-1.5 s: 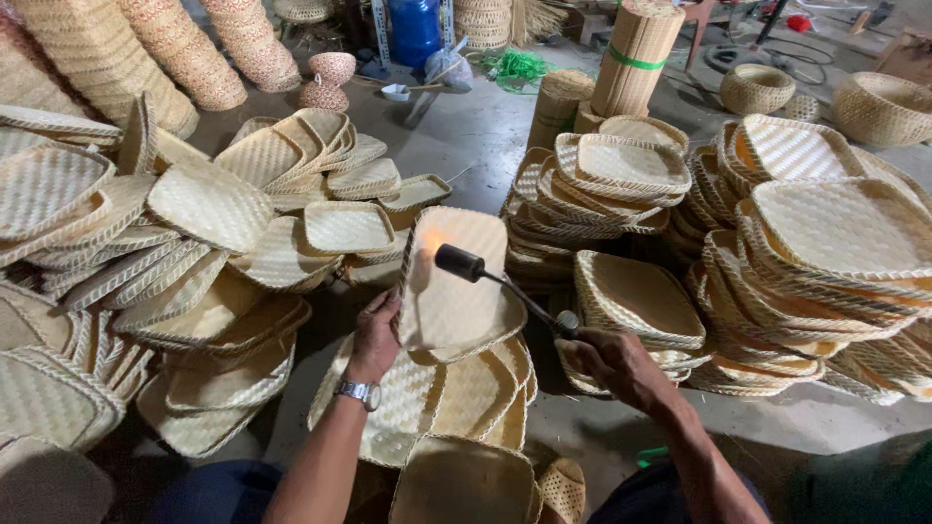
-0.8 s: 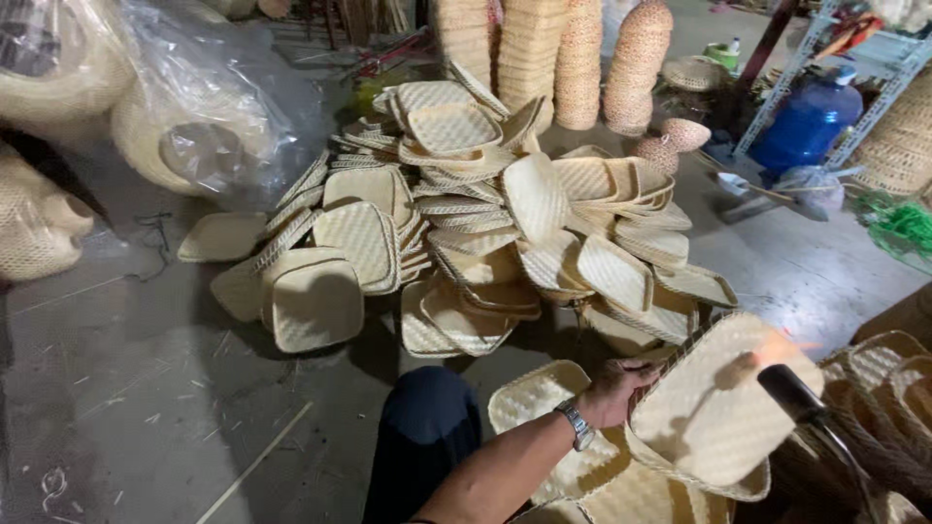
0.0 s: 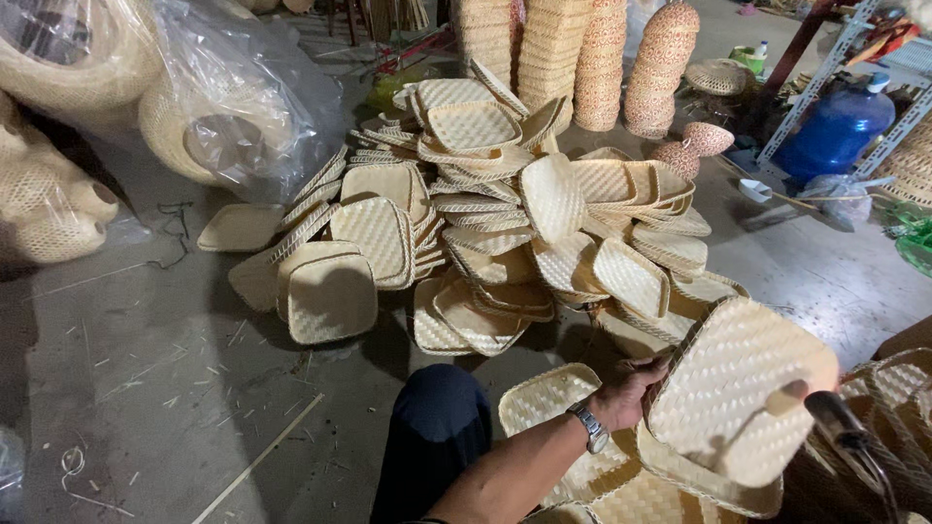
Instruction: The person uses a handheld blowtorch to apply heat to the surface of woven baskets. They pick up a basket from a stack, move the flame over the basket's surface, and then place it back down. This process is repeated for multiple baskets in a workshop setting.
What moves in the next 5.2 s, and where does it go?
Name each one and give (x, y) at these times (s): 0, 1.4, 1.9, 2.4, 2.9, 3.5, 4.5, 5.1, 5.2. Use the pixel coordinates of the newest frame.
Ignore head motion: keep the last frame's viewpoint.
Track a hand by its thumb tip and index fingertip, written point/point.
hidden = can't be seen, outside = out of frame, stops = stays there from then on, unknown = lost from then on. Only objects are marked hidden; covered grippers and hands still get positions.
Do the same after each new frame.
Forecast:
handheld gas blowtorch: (865, 458) (880, 473) (847, 471) outside outside outside outside outside outside
square woven bamboo tray: (743, 390) (725, 371) (733, 387) (750, 400) outside outside outside outside outside
left hand: (666, 367)/(677, 354) (629, 335)/(643, 332) (653, 356)/(662, 353) (677, 368)/(691, 370) outside (855, 521)/(827, 500) outside/(857, 515) outside outside
right hand: (697, 406)/(702, 427) outside outside outside outside outside outside outside outside

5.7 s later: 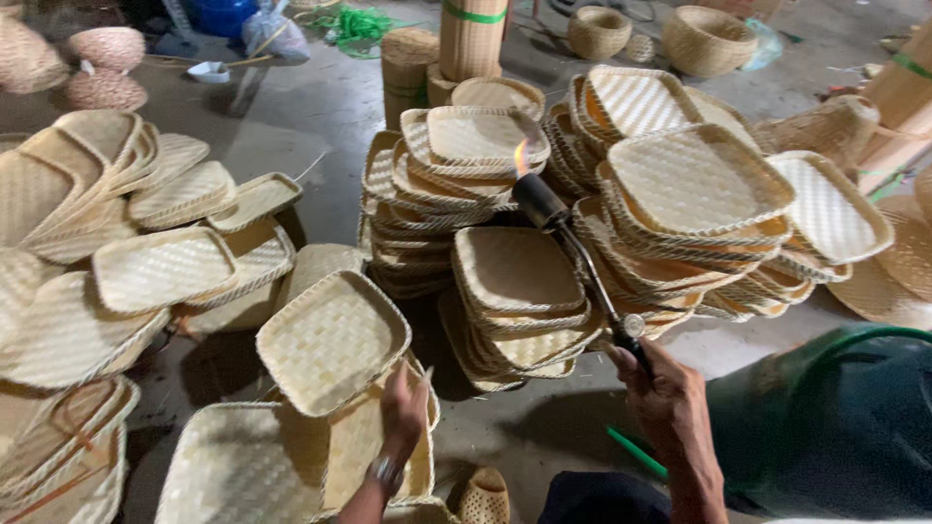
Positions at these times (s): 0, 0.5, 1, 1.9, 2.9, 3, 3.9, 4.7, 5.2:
handheld gas blowtorch: (585, 265) (557, 264) (501, 309) (438, 347) (437, 363) (422, 352) (502, 248) (471, 286) (410, 400)
square woven bamboo tray: (415, 514) outside (360, 429) (345, 339) (330, 313) (355, 316) (431, 312) (416, 345) (324, 274)
left hand: (427, 374)/(403, 356) outside/(333, 500) (253, 451)/(258, 424) (200, 412)/(211, 384) (206, 412)/(217, 390) (234, 411)/(237, 388) (339, 448)/(345, 411) (295, 390)/(308, 367) (201, 359)/(194, 343)
right hand: (615, 351)/(623, 359) (591, 348)/(598, 347) (551, 378)/(551, 374) (496, 397)/(492, 386) (499, 410)/(488, 396) (480, 401)/(472, 386) (523, 350)/(537, 346) (520, 362)/(517, 346) (483, 440)/(474, 425)

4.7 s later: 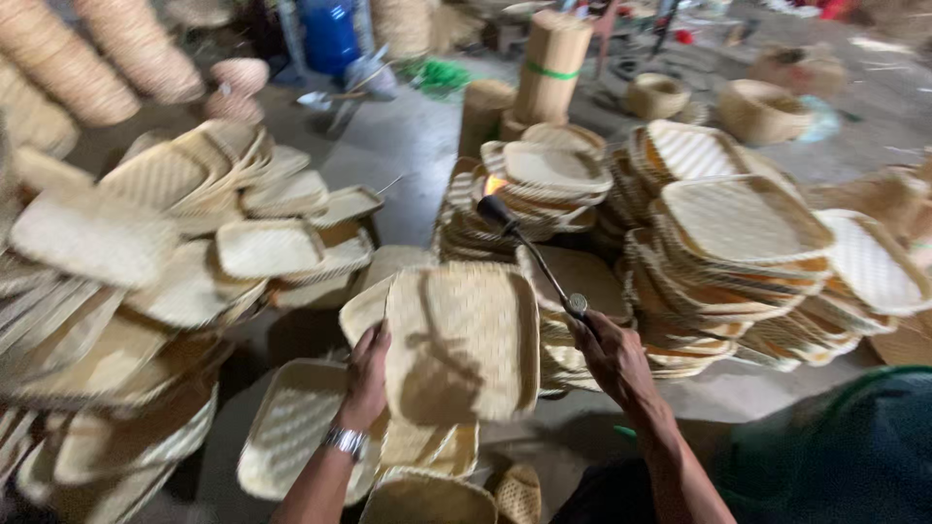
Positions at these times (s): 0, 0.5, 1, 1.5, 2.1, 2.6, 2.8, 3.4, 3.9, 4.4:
handheld gas blowtorch: (540, 262) (477, 351) (503, 337) (506, 313) (525, 306) (553, 288) (548, 290) (497, 304) (508, 293) (481, 312)
square woven bamboo tray: (462, 342) (382, 269) (366, 278) (384, 314) (418, 337) (416, 379) (424, 378) (403, 311) (397, 304) (402, 299)
left hand: (385, 332)/(392, 320) (318, 296)/(310, 287) (301, 301)/(281, 298) (311, 315)/(312, 311) (353, 334)/(341, 326) (378, 449)/(380, 401) (379, 423)/(382, 417) (356, 316)/(354, 313) (344, 315)/(350, 317) (342, 315)/(357, 317)
right hand: (575, 325)/(572, 317) (535, 390)/(527, 381) (552, 375)/(546, 373) (549, 358)/(545, 351) (572, 353)/(563, 342) (599, 345)/(598, 334) (597, 347)/(594, 339) (555, 354)/(541, 345) (556, 343)/(551, 342) (536, 360)/(530, 355)

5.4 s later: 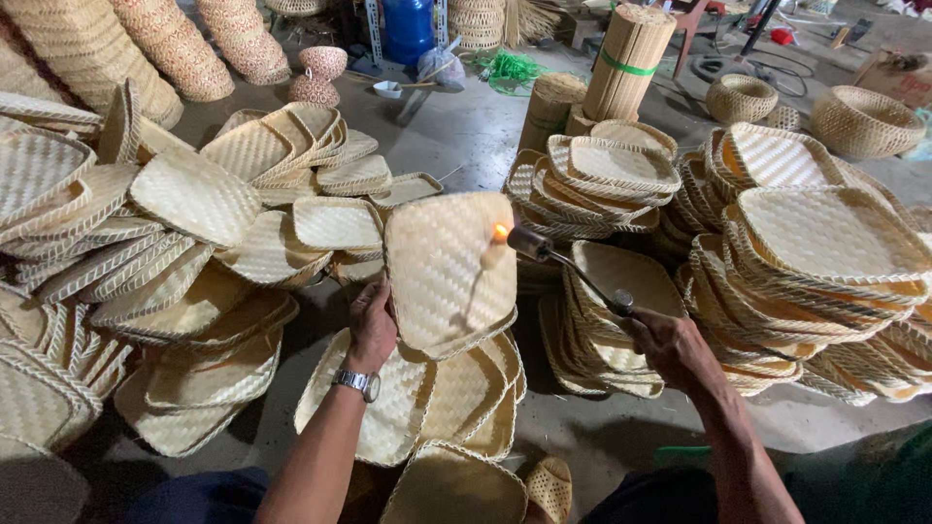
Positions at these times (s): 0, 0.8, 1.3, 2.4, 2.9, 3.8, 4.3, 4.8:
handheld gas blowtorch: (580, 274) (521, 341) (540, 334) (783, 257) (744, 266) (686, 276) (547, 327) (575, 308)
square woven bamboo tray: (451, 269) (431, 247) (457, 272) (643, 266) (635, 266) (627, 273) stops
square woven bamboo tray: (473, 335) (473, 335) (473, 335) (473, 335) (473, 335) (453, 295) (444, 241) (452, 243)
left hand: (384, 279)/(395, 282) (376, 269)/(385, 264) (400, 267)/(420, 270) (624, 349)/(618, 306) (607, 338)/(588, 288) (420, 347)/(409, 350) (436, 322)/(430, 322) (430, 322)/(423, 321)
right hand: (630, 322)/(625, 324) (591, 373)/(573, 365) (603, 375)/(593, 361) (784, 341)/(780, 337) (755, 344)/(756, 340) (709, 346)/(706, 345) (596, 369)/(590, 362) (613, 356)/(609, 353)

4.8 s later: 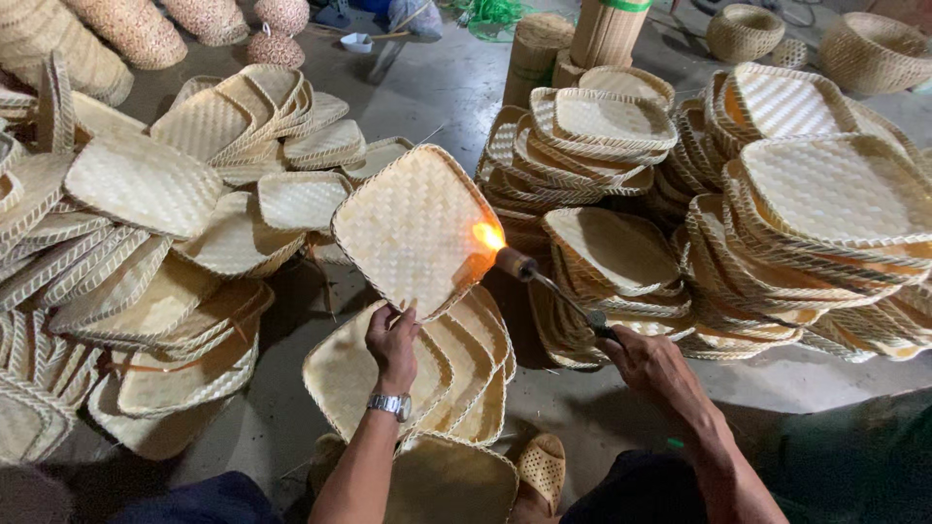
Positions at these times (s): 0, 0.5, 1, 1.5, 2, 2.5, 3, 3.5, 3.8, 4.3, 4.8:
handheld gas blowtorch: (562, 294) (574, 289) (579, 278) (584, 276) (564, 271) (558, 281) (554, 319) (589, 241) (634, 209) (621, 213) (595, 247)
square woven bamboo tray: (418, 233) (434, 236) (443, 260) (451, 270) (479, 287) (478, 271) (451, 266) (467, 273) (521, 292) (561, 362) (477, 305)
left hand: (411, 310)/(403, 309) (392, 297)/(390, 301) (385, 299)/(383, 292) (389, 302)/(385, 294) (416, 304)/(406, 296) (421, 306)/(416, 301) (405, 310)/(407, 300) (433, 333)/(434, 336) (487, 376)/(491, 356) (458, 318)/(438, 284) (394, 274)/(402, 270)
right hand: (604, 346)/(600, 341) (612, 336)/(615, 334) (619, 327)/(612, 316) (625, 326)/(625, 329) (607, 323)/(595, 307) (600, 334)/(592, 325) (608, 358)/(592, 350) (609, 315)/(616, 314) (621, 294)/(630, 302) (625, 304)/(645, 311) (621, 318)/(621, 308)

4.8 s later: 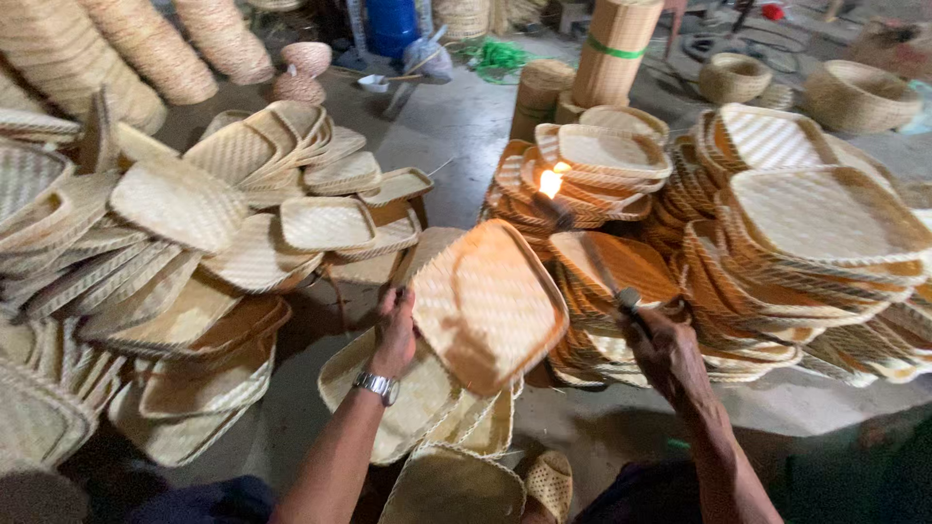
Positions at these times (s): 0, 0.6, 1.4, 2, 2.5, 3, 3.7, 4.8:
handheld gas blowtorch: (594, 259) (536, 315) (552, 297) (545, 287) (529, 309) (567, 292) (545, 295) (520, 334)
square woven bamboo tray: (488, 306) (408, 248) (419, 275) (447, 317) (457, 327) (484, 361) (464, 306) (398, 241)
left hand: (409, 286)/(416, 284) (341, 276)/(329, 255) (341, 268)/(346, 268) (380, 283)/(384, 277) (401, 307)/(394, 289) (426, 393)/(432, 369) (404, 290)/(407, 286) (322, 276)/(333, 264)
right hand: (619, 323)/(620, 315) (587, 364)/(580, 359) (599, 348)/(593, 347) (588, 339)/(581, 332) (583, 352)/(570, 348) (608, 343)/(604, 338) (596, 345)/(587, 335) (581, 377)/(571, 369)

